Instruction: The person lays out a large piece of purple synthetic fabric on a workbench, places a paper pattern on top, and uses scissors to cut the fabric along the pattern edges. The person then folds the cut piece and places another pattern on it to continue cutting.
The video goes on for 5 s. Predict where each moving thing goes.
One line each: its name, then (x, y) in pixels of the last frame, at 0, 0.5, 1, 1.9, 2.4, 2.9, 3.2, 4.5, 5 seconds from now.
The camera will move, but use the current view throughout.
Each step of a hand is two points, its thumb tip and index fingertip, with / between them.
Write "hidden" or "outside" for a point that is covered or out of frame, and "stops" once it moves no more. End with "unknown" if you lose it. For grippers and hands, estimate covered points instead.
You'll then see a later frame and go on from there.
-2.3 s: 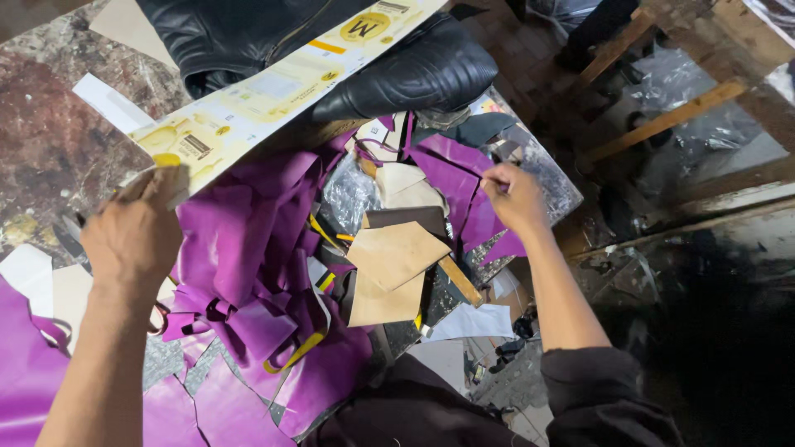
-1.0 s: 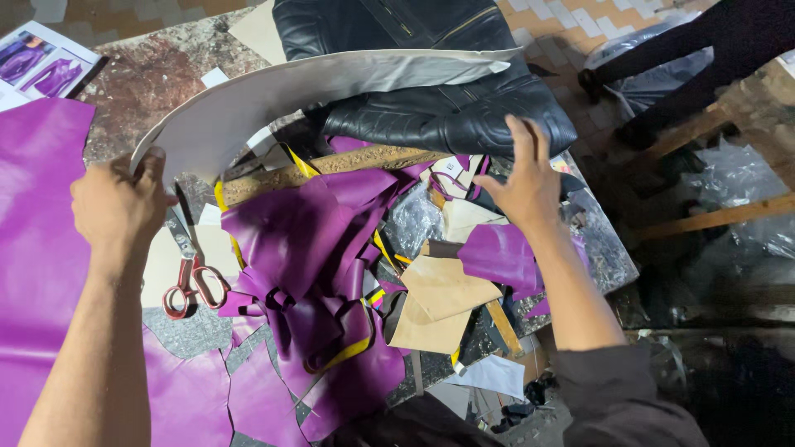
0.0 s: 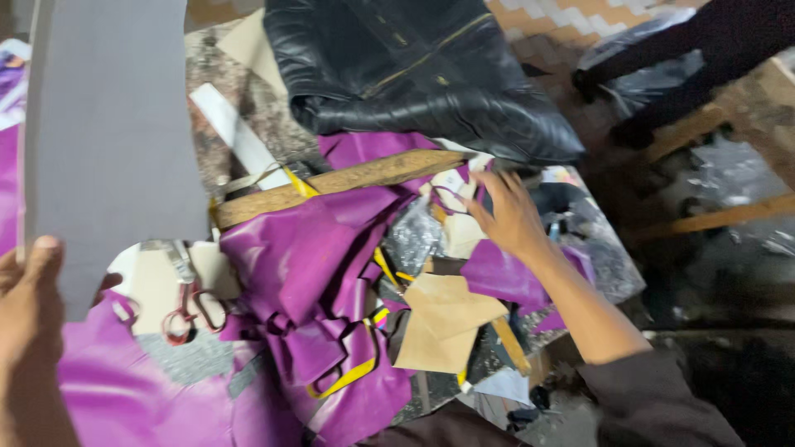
long yellow printed cardboard strip: (109, 130) (34, 190) (129, 196) (191, 164) stops
white paper pattern: hidden hidden hidden hidden hidden hidden hidden (441, 102) (301, 351)
black leather jacket: (410, 77) (410, 77) (410, 77) (410, 77) (410, 77) (410, 77) (410, 77) outside (310, 133)
wide folded purple offcut: (304, 248) (304, 248) (304, 248) (296, 213) (250, 245) (203, 278) (181, 281) (143, 316) (143, 316)
bunch of tan and purple leather pieces: (445, 320) (445, 320) (447, 337) (440, 350) (321, 434) outside (268, 446) hidden (297, 430)
cream leather scrap: (463, 233) (417, 267) (322, 408) (322, 408) (322, 408) (322, 408) hidden hidden hidden
left hand: (49, 234)/(76, 236) outside (71, 358)/(69, 333) (269, 230)/(261, 238) unknown
right hand: (469, 208)/(475, 168) (416, 306)/(421, 306) (461, 352)/(485, 311) (415, 383)/(420, 378) outside outside outside outside unknown

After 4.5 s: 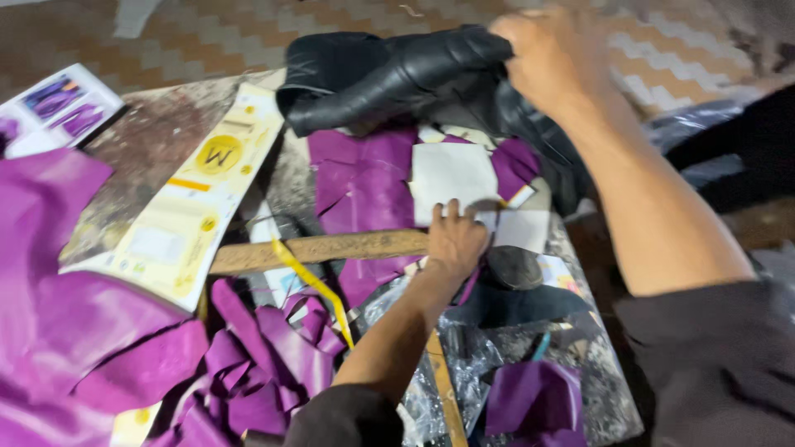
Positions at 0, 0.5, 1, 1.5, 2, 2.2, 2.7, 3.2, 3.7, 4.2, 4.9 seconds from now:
white paper pattern: (453, 181) (246, 422) outside outside outside outside outside (115, 399) (112, 396) (137, 374) outside
large purple fabric sheet: (50, 292) (50, 292) (50, 292) (50, 292) (50, 292) (50, 292) (50, 292) outside (72, 338) (62, 331) (84, 341)
black leather jacket: (429, 81) (398, 279) stops
wide folded purple offcut: (130, 348) (130, 348) (130, 348) (183, 273) (240, 254) stops
left hand: (477, 240)/(481, 219) (173, 430)/(177, 424) outside outside outside outside outside outside outside outside outside

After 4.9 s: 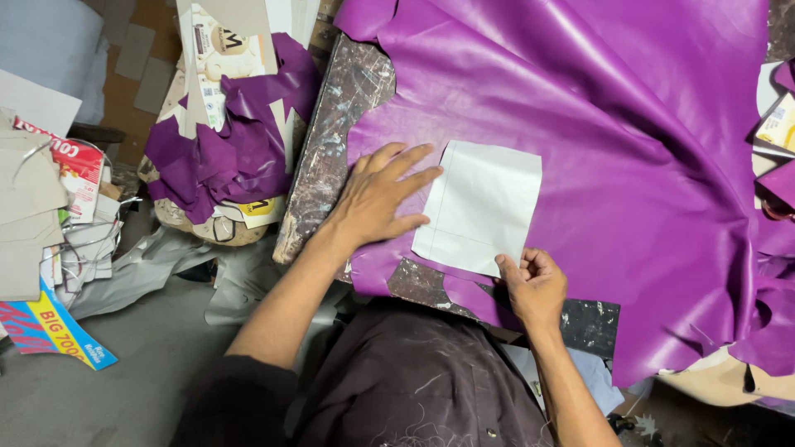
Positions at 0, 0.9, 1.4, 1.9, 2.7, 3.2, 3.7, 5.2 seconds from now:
white paper pattern: (479, 207) (473, 211) (478, 212) (486, 211) (499, 210) (496, 212) (488, 213) (475, 210)
bunch of tan and purple leather pieces: (727, 382) (727, 382) (727, 382) (727, 382) outside outside outside hidden
cream leather scrap: hidden hidden hidden hidden (778, 379) outside outside hidden
left hand: (419, 226)/(437, 169) (422, 246)/(446, 186) (505, 248)/(501, 197) unknown
right hand: (501, 256)/(509, 255) (490, 270)/(509, 245) (513, 291)/(528, 265) (758, 329)/outside outside outside outside outside

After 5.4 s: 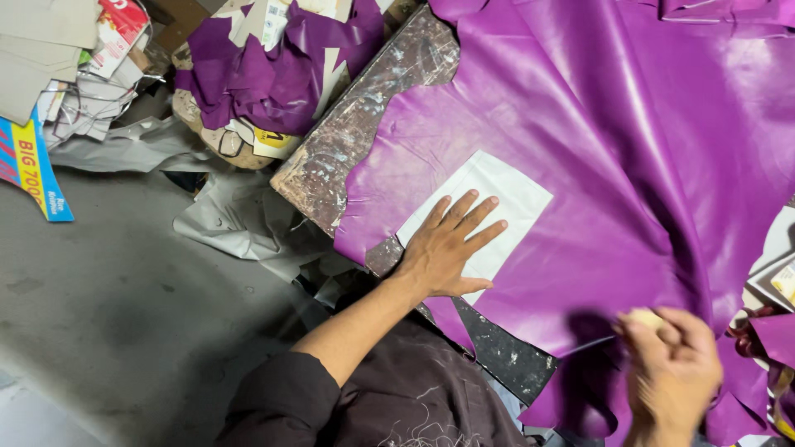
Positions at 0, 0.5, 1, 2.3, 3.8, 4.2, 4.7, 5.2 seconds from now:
white paper pattern: (476, 223) (492, 213) (489, 218) (475, 223) (479, 230) stops
round cream tailor's chalk: (646, 322) (525, 269) (417, 222) (555, 255) (563, 209) (563, 208) (563, 208) (579, 182)
left hand: (487, 285)/(504, 220) (494, 281)/(503, 225) (489, 284)/(478, 247) (495, 288)/(511, 226) (505, 286)/(510, 221) (497, 282)/(506, 222) (496, 290)/(507, 225) (488, 286)/(520, 226)
right hand: (639, 324)/(656, 316) (433, 244)/(418, 226) (441, 233)/(420, 215) (553, 259)/(564, 250) (540, 204)/(549, 210) (538, 204)/(547, 211) (538, 204)/(560, 205) (567, 182)/(576, 165)

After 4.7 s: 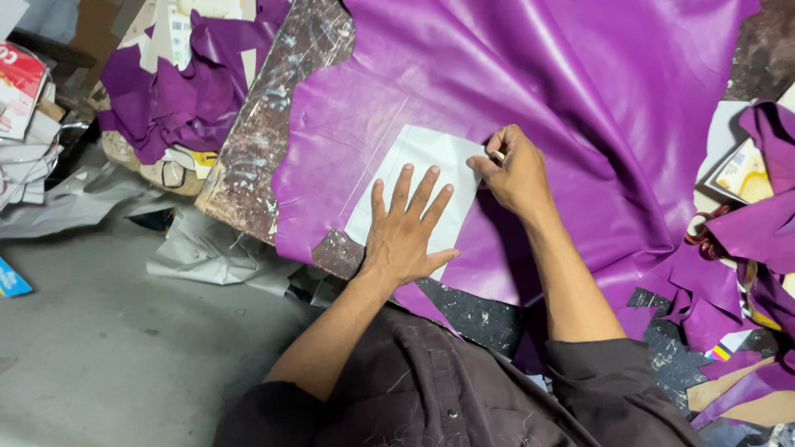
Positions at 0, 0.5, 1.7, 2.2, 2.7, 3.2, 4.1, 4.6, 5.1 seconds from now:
round cream tailor's chalk: (497, 156) (505, 126) (444, 115) (485, 123) (537, 140) (585, 204) (651, 295) (506, 191) (509, 162)
left hand: (453, 254)/(447, 187) (442, 253)/(459, 186) (442, 255)/(470, 172) (442, 256)/(473, 170) (442, 257)/(469, 176) unknown
right hand: (473, 159)/(494, 154) (494, 130)/(498, 109) (456, 126)/(446, 110) (496, 135)/(487, 120) (538, 155)/(537, 139) (679, 311)/(681, 305) (632, 294)/(663, 268) (506, 193)/(516, 175) (507, 164)/(519, 150)

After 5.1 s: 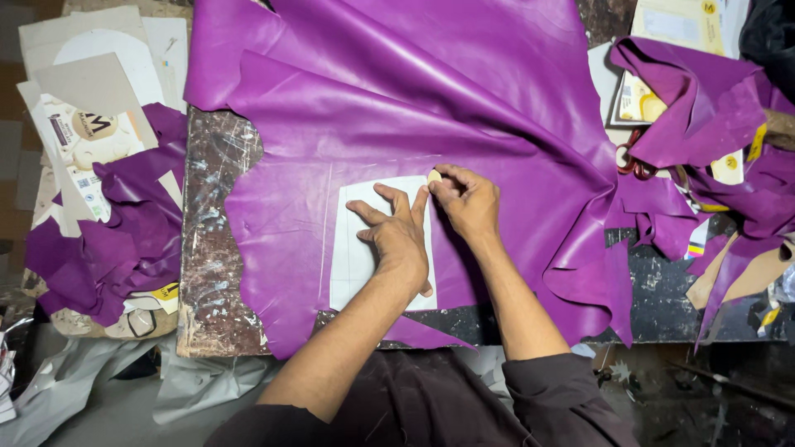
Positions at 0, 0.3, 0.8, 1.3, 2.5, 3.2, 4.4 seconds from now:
white paper pattern: (381, 243) (383, 244) (384, 244) (386, 242) (475, 206) (476, 233) (477, 234)
round cream tailor's chalk: (435, 179) (440, 231) (441, 282) (493, 310) hidden hidden hidden
left hand: (422, 302)/(420, 185) (423, 300)/(420, 186) (424, 299)/(420, 189) (437, 257)/(400, 212) (467, 254)/(466, 254) (443, 280)/(432, 235) (443, 289)/(440, 214)
right hand: (434, 182)/(439, 164) (440, 230)/(443, 217) (442, 291)/(445, 275) (496, 314)/(496, 299) (499, 240)/(488, 230) (496, 244)/(510, 254) (499, 250)/(534, 265)

